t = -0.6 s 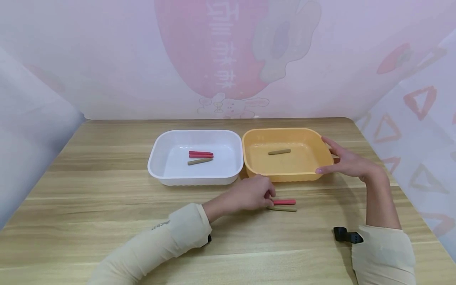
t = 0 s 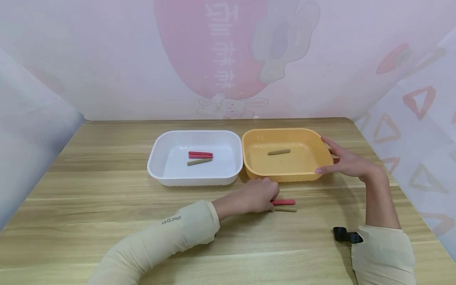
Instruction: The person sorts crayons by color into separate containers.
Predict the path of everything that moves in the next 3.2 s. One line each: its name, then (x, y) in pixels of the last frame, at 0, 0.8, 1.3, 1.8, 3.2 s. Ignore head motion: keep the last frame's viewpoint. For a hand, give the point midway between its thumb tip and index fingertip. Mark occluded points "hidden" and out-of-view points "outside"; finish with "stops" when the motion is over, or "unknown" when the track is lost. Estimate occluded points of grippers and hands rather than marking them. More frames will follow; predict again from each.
red crayon: (283, 202) (283, 203) (282, 203) (281, 196) (276, 162)
left hand: (263, 206) (263, 208) (264, 207) (265, 198) (259, 162)

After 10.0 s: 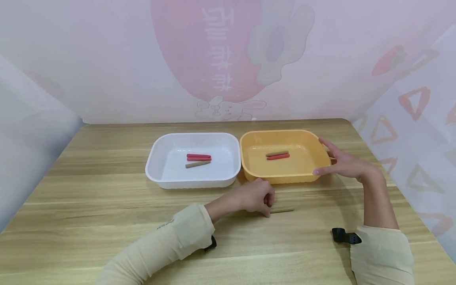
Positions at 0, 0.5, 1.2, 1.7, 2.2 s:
olive-brown crayon: (281, 211) (281, 209) (278, 207) (274, 205) (276, 191)
left hand: (261, 210) (259, 209) (259, 202) (258, 198) (257, 188)

